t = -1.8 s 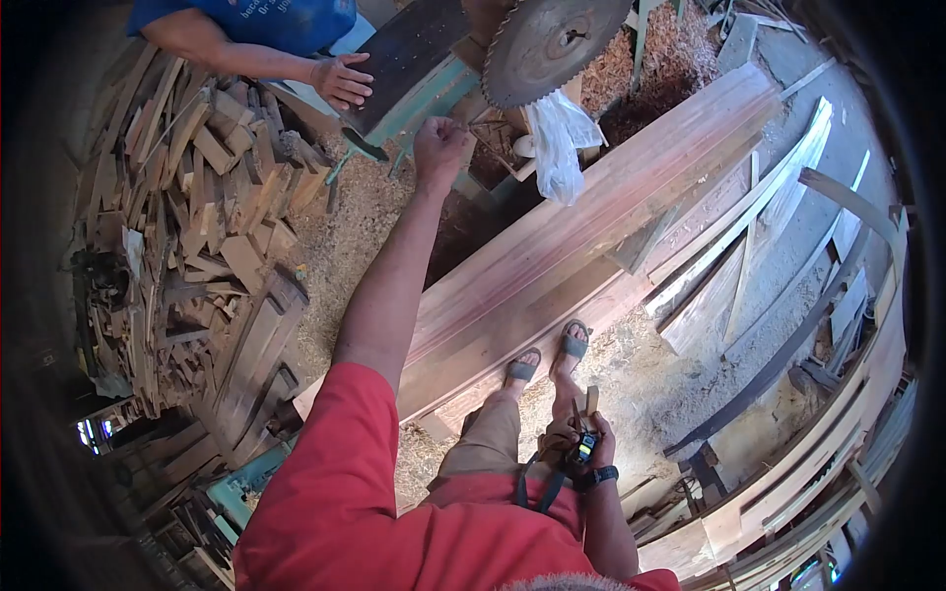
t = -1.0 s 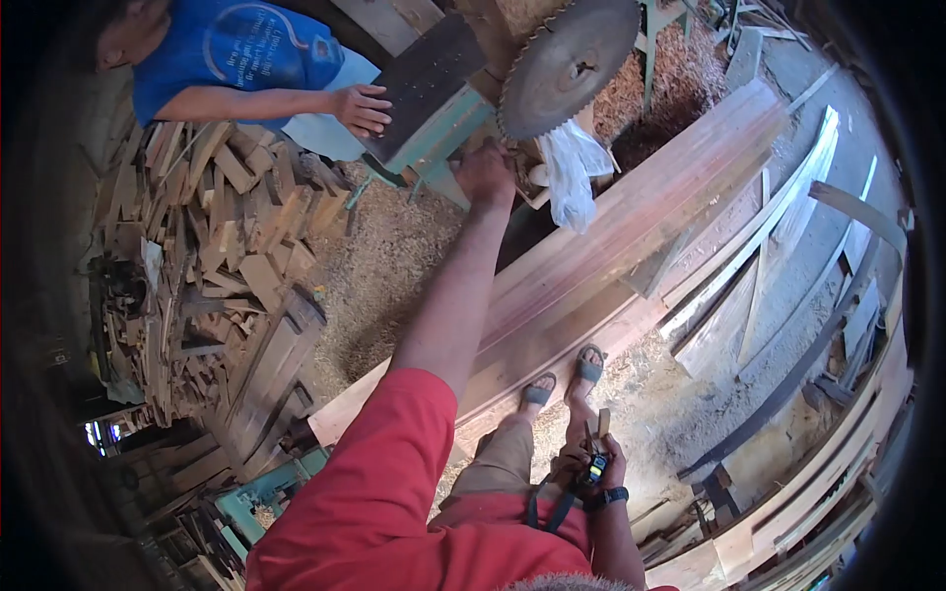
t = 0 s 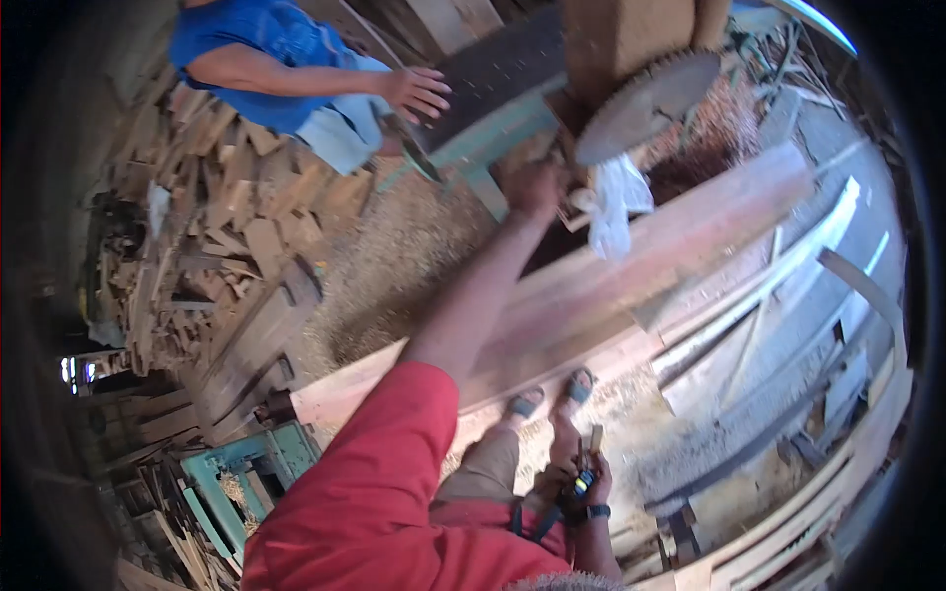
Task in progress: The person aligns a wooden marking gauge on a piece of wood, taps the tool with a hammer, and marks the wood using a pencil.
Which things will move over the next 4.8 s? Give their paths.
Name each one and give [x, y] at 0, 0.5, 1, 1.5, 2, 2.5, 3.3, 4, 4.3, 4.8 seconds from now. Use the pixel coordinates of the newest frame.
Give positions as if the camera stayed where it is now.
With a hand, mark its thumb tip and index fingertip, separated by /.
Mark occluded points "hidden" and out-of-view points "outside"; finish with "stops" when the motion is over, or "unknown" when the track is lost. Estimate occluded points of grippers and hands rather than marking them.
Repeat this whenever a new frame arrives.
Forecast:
wooden marking gauge: [596, 442] [619, 352] [616, 323] [637, 338] [602, 522] [550, 548] [512, 567] outside outside outside
black and yellow tape measure: [582, 480] [589, 389] [573, 346] [534, 221] [542, 163] [546, 161] [568, 196] hidden hidden hidden
left hand: [555, 177]/[553, 172] [567, 325]/[569, 321] [554, 308]/[555, 303] [509, 185]/[507, 181] [521, 127]/[516, 125] [539, 121]/[535, 117] [549, 261]/[540, 251] [564, 558]/[569, 553] [562, 583]/[565, 579] outside
right hand: [601, 453]/[582, 450] [619, 364]/[608, 362] [611, 324]/[632, 329] [636, 346]/[636, 339] [601, 521]/[608, 529] [548, 549]/[551, 553] [510, 567]/[510, 573] outside outside outside

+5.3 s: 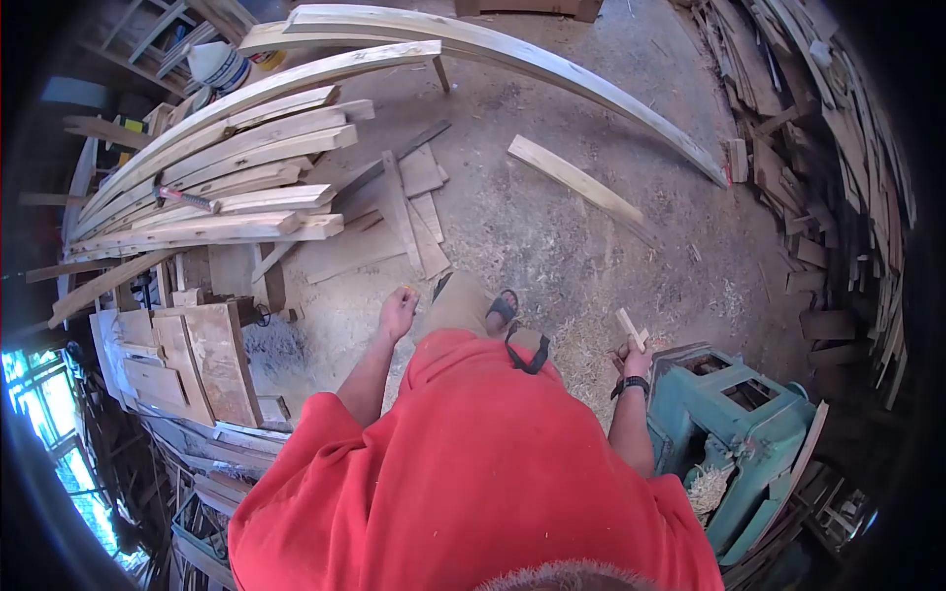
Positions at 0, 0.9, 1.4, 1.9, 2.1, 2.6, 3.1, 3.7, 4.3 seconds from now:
wooden marking gauge: [634, 334] [662, 160] [615, 50] [498, 0] outside outside [314, 3] stops
left hand: [416, 295]/[415, 299] [475, 134]/[473, 135] [492, 193]/[490, 201] [411, 106]/[406, 108] [368, 26]/[365, 27] [370, 23]/[367, 23] [337, 27]/[335, 28] [311, 26]/[310, 27] [302, 26]/[300, 29]
right hand: [631, 336]/[642, 335] [660, 159]/[668, 161] [615, 50]/[620, 49] [503, 1]/outside outside outside [313, 1]/outside unknown

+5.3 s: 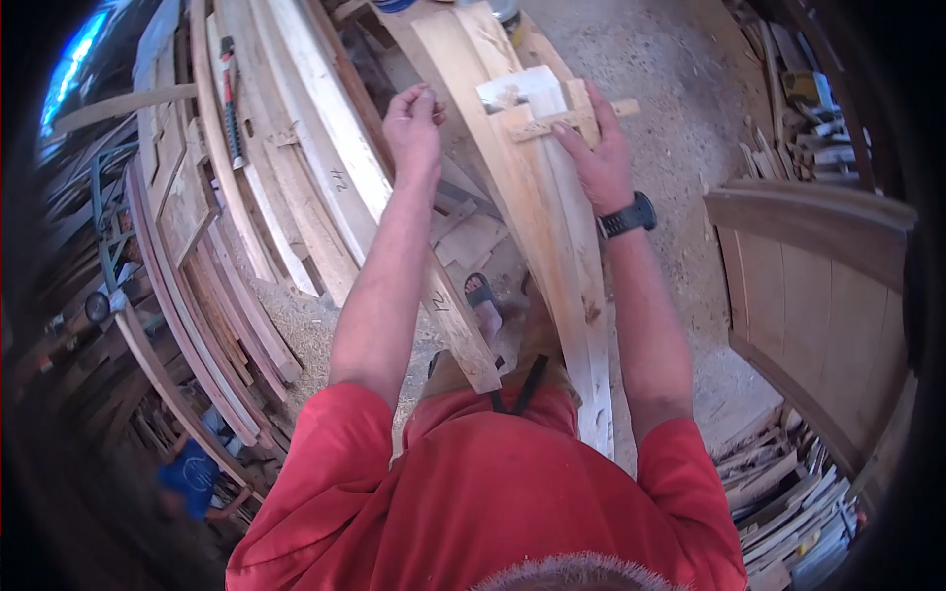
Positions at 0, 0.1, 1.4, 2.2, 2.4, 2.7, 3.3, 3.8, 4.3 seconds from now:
wooden marking gauge: [573, 117] [573, 118] [579, 117] [578, 116] [578, 115] [579, 115] [574, 116] [546, 111] [532, 122]
red-handled claw hammer: [229, 93] [229, 93] [229, 93] [229, 93] [229, 93] [229, 93] [229, 93] [229, 93] [236, 119]
left hand: [428, 89]/[426, 85] [428, 83]/[427, 80] [414, 91]/[411, 88] [522, 127]/[519, 119] [524, 126]/[520, 120] [530, 130]/[530, 125] [532, 130]/[527, 107] [522, 133]/[518, 115] [523, 140]/[521, 114]
right hand: [555, 127]/[582, 81] [556, 127]/[581, 80] [558, 127]/[584, 81] [556, 127]/[580, 81] [556, 126]/[580, 82] [557, 126]/[582, 82] [559, 128]/[598, 82] [384, 166]/[374, 115] [220, 173]/[218, 149]

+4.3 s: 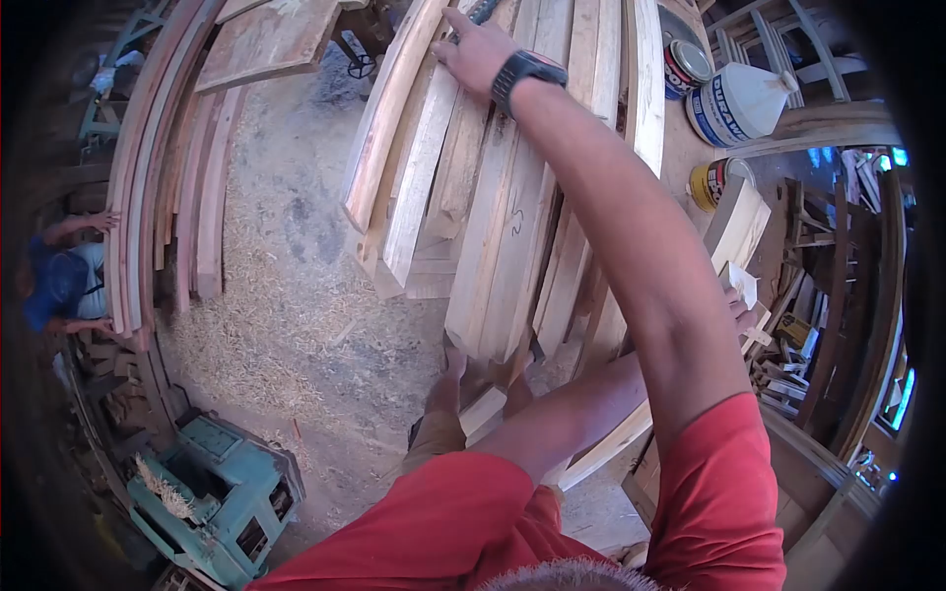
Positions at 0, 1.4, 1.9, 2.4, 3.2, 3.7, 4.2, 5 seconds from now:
red-handled claw hammer: [479, 12] [802, 302] [726, 388] [711, 380] [705, 389] [744, 338] [759, 294] [711, 379]
right hand: [438, 44]/[453, 17] [783, 376]/[792, 336] [696, 440]/[699, 426] [693, 432]/[703, 416] [690, 435]/[706, 418] [706, 384]/[718, 379] [740, 328]/[742, 331] [688, 430]/[682, 421]

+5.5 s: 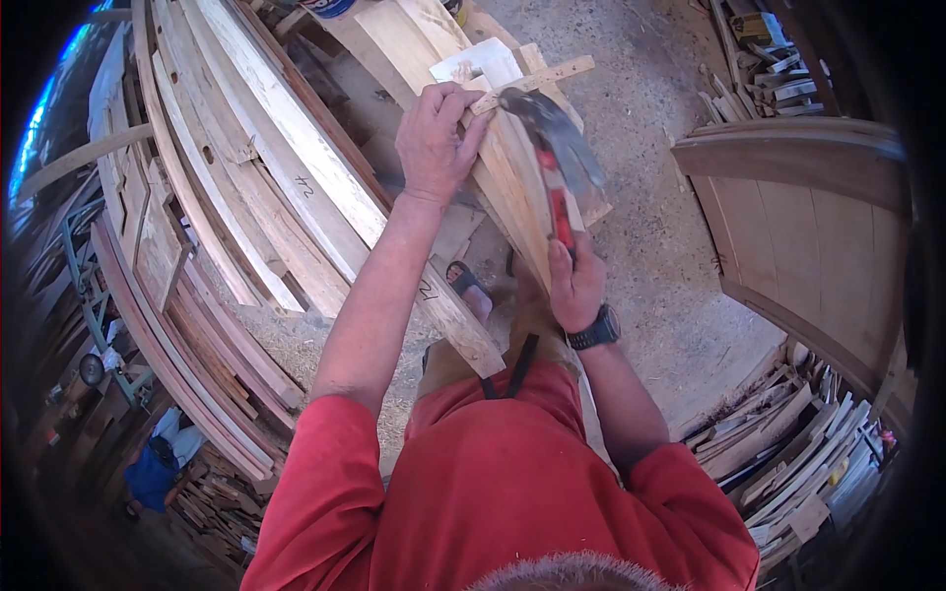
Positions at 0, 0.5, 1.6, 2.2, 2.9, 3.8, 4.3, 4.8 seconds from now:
red-handled claw hammer: [551, 170] [542, 154] [541, 166] [543, 186] [552, 193] [550, 179] [582, 178] [623, 190]
right hand: [556, 241]/[560, 235] [545, 223]/[551, 220] [542, 229]/[546, 222] [560, 239]/[572, 221] [563, 238]/[569, 222] [572, 222]/[579, 211] [584, 227]/[585, 221] [613, 245]/[612, 241]

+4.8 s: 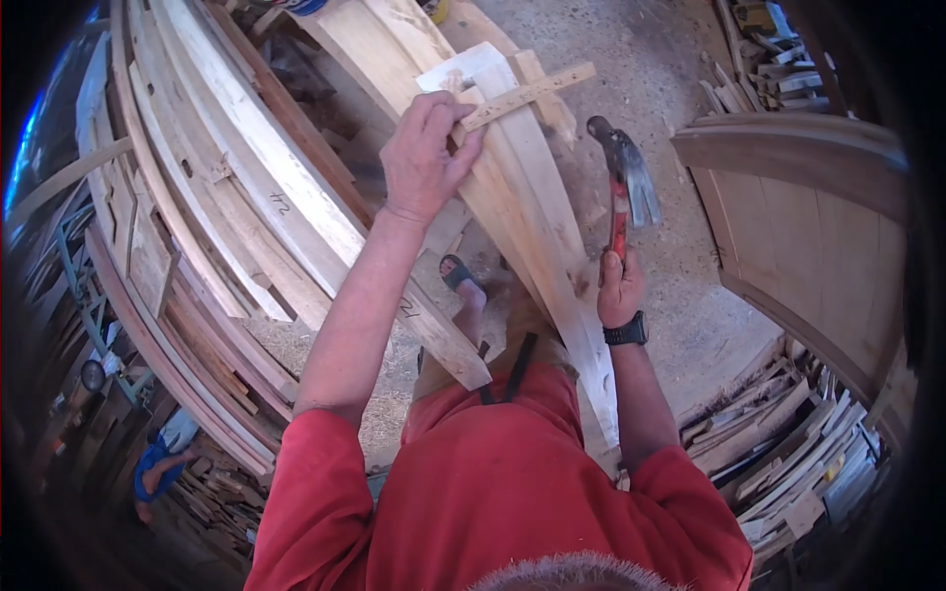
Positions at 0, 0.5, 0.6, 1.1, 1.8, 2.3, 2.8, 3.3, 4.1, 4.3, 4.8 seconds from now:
wooden marking gauge: [529, 92] [533, 92] [533, 95] [528, 93] [533, 107] [531, 102] [534, 114] [532, 106] [538, 129] [538, 125] [535, 113]
red-handled claw hammer: [618, 197] [575, 157] [571, 153] hidden hidden hidden hidden hidden hidden hidden hidden
left hand: [474, 131]/[468, 110] [477, 130]/[467, 109] [476, 130]/[466, 110] [478, 135]/[466, 113] [495, 149]/[428, 108] [512, 157]/[430, 115] unknown
right hand: [605, 257]/[604, 251] [590, 205]/[603, 193] [586, 204]/[599, 192] [532, 105]/[566, 58] [521, 106]/[541, 68] [517, 100]/[537, 66] [518, 112]/[537, 73] [515, 106]/[535, 66] [530, 134]/[556, 85] [526, 132]/[552, 81] [523, 118]/[551, 68]

